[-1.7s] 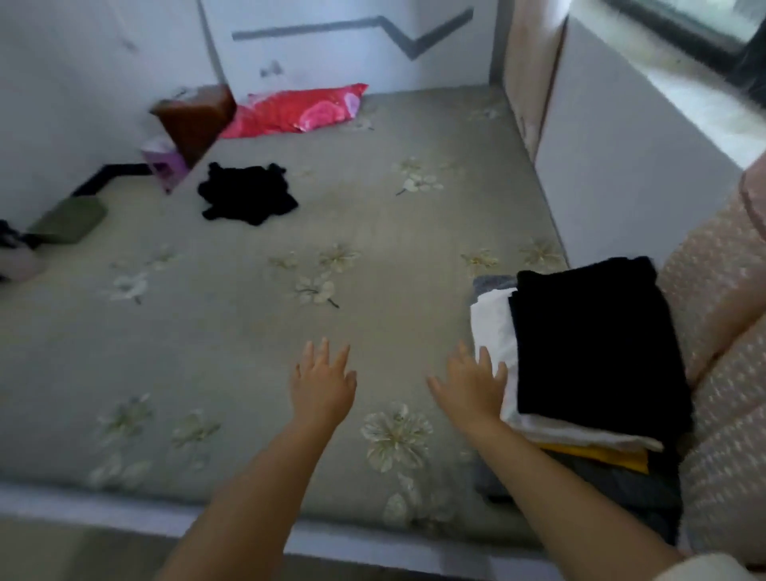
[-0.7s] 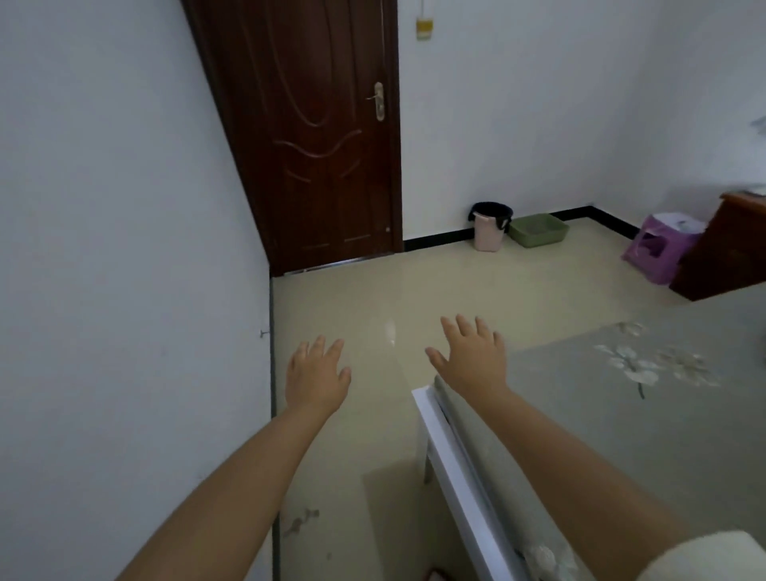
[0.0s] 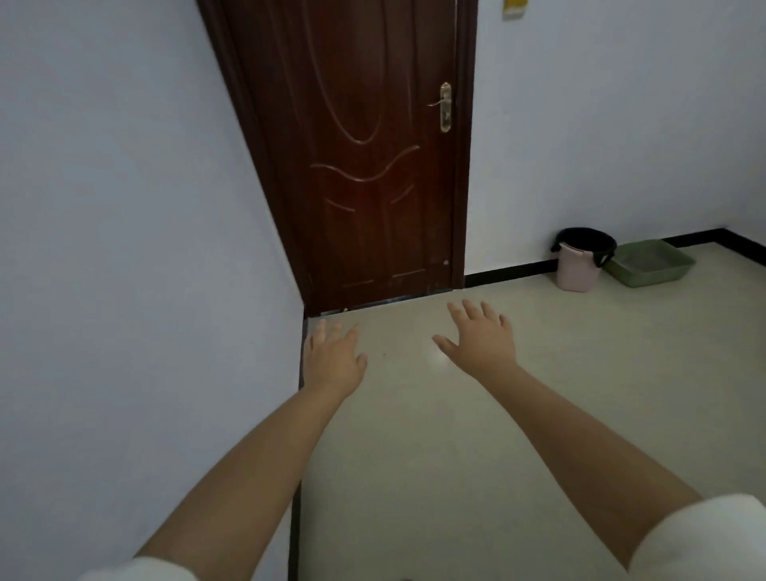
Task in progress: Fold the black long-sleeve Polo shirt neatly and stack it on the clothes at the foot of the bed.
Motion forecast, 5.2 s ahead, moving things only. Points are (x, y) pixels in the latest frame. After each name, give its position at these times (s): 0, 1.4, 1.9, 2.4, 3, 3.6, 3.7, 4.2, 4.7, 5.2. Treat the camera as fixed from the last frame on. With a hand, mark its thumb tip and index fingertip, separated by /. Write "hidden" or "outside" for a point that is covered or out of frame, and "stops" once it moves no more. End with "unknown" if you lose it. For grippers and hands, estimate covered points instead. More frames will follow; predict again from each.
left hand: (363, 348)/(355, 316) outside outside outside outside outside outside outside outside outside
right hand: (434, 332)/(449, 297) outside outside outside outside outside outside outside outside outside

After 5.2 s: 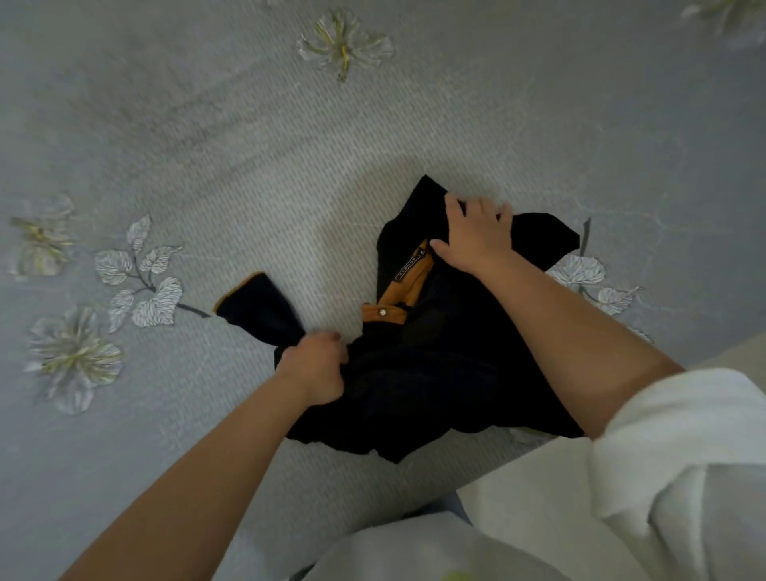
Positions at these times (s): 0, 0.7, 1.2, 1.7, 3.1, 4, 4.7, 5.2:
black long-sleeve polo shirt: (443, 353) (458, 277) (445, 288) (413, 283) outside (233, 315) (213, 324) (248, 312)
left hand: (335, 373)/(343, 355) (367, 196)/(365, 151) (368, 199)/(355, 163) (306, 137)/(286, 71) unknown
right hand: (430, 238)/(450, 190) (568, 142)/(574, 78) (508, 176)/(513, 156) (492, 94)/(522, 21) unknown

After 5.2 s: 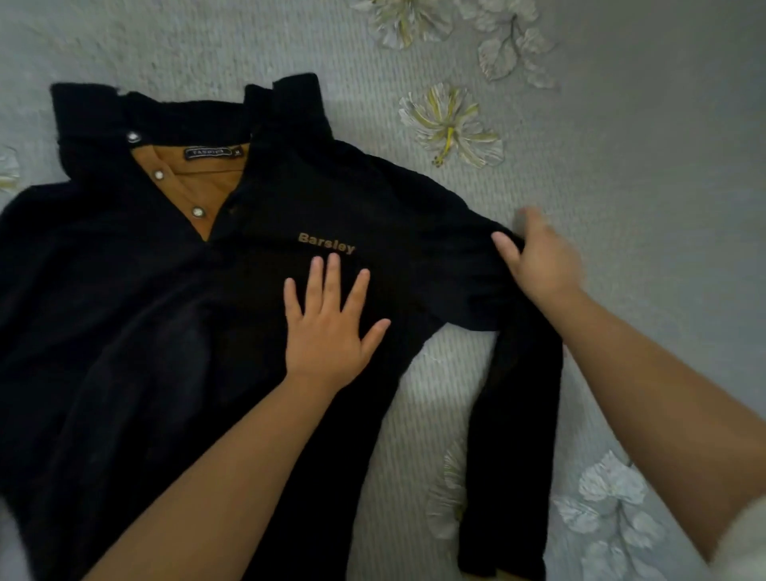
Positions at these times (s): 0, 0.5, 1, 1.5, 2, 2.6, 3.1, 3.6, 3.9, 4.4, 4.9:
black long-sleeve polo shirt: (215, 383) (233, 403) (298, 384) (305, 379) (242, 426) (192, 391) (185, 391) (201, 400) (207, 401) (106, 442) (107, 427)
left hand: (384, 315)/(357, 268) (388, 319)/(368, 265) (532, 359)/(490, 306) (562, 377)/(502, 305) (245, 358)/(217, 307) (21, 361)/(25, 326) outside outside outside outside outside
right hand: (499, 230)/(527, 216) (514, 398)/(556, 368) (716, 379)/(752, 376) (675, 386)/(661, 383) (477, 282)/(493, 246) (288, 355)/(301, 314) (328, 333)/(343, 330) (298, 347)/(349, 283) (200, 408)/(246, 359) (45, 429)/(142, 376) (26, 445)/(69, 357)

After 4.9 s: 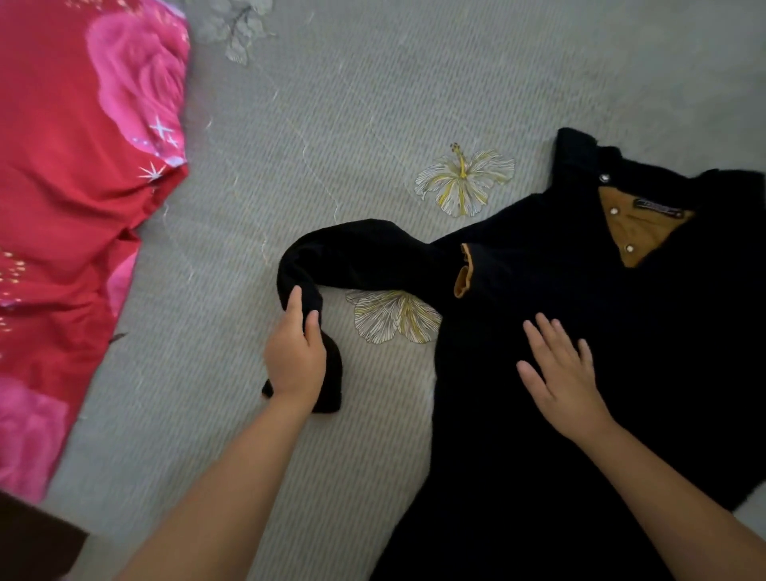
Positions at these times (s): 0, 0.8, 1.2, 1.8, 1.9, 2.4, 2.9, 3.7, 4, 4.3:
black long-sleeve polo shirt: (586, 383) (657, 420) (623, 407) (623, 392) (620, 383) (605, 364) (614, 372) (601, 382) (603, 399) (586, 446)
left hand: (309, 311)/(290, 282) outside/(710, 293) (550, 307)/(532, 269) (526, 227)/(517, 238) (542, 226)/(521, 234) (493, 218)/(482, 189) (483, 267)/(490, 262) (525, 299)/(520, 257) (506, 365)/(477, 331) (469, 463)/(461, 405)
right hand: (521, 366)/(526, 316) outside outside outside outside outside (741, 359)/(721, 369) outside (723, 513)/(761, 497) (631, 573)/(680, 542)

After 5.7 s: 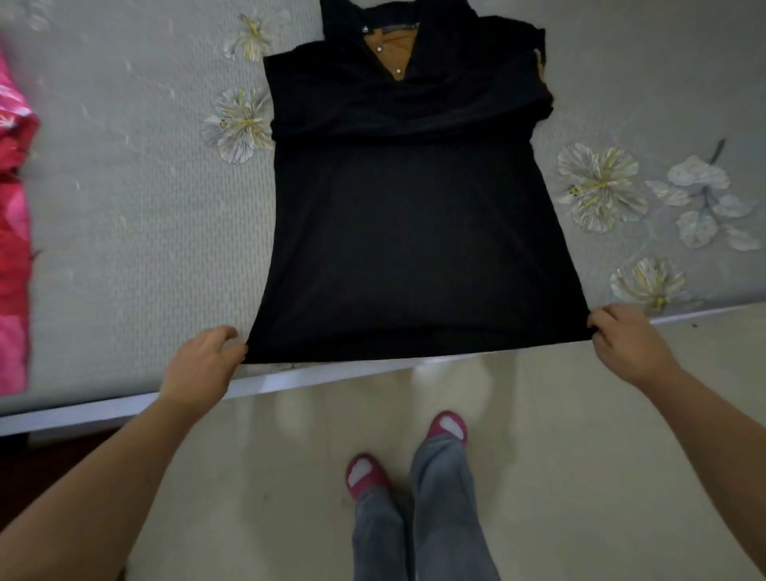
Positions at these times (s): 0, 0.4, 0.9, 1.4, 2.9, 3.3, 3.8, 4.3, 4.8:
black long-sleeve polo shirt: (413, 192) (407, 200) (407, 199) (385, 275) (407, 134) (404, 153) (403, 138) (399, 136) (399, 144)
left hand: (222, 369)/(232, 355) (269, 339)/(266, 311) (284, 328)/(289, 298) (210, 422)/(210, 381) (237, 49)/(227, 81) (292, 78)/(262, 74) (271, 66)/(230, 49) (301, 166)/(270, 164) (293, 190)/(264, 168)
right hand: (596, 334)/(599, 340) (552, 334)/(551, 327) (559, 307)/(552, 284) (574, 405)/(575, 375) (536, 32)/(566, 41) (506, 71)/(527, 61) (528, 51)/(551, 41) (496, 170)/(523, 173) (528, 178)/(561, 171)

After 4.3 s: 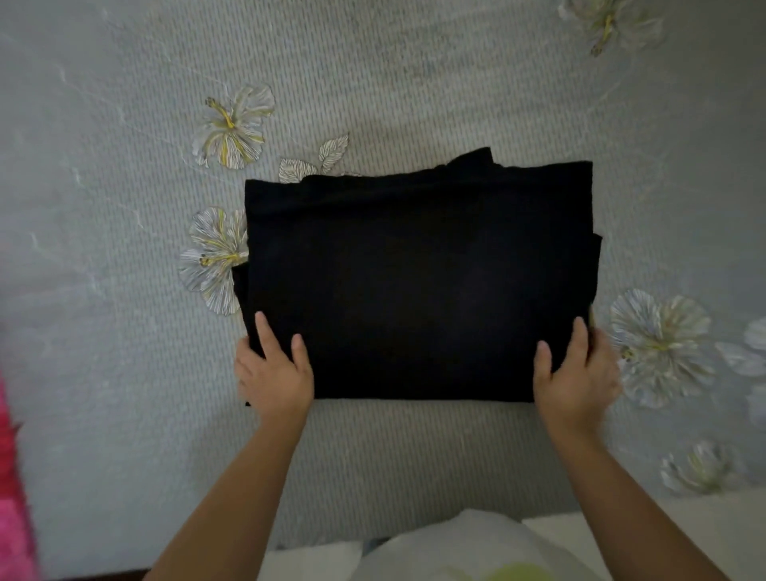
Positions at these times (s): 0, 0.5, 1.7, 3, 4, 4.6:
black long-sleeve polo shirt: (419, 287) (420, 302) (555, 331) (433, 354) (423, 363) (432, 388)
left hand: (303, 335)/(264, 321) (295, 361)/(258, 329) (627, 293)/(668, 234) (357, 359)/(326, 308) (391, 319)/(422, 248) (394, 337)/(424, 281)
right hand: (539, 344)/(570, 332) (578, 357)/(618, 340) (657, 347)/(702, 321) (353, 448)/(390, 424) (426, 399)/(523, 412) (458, 436)/(539, 443)

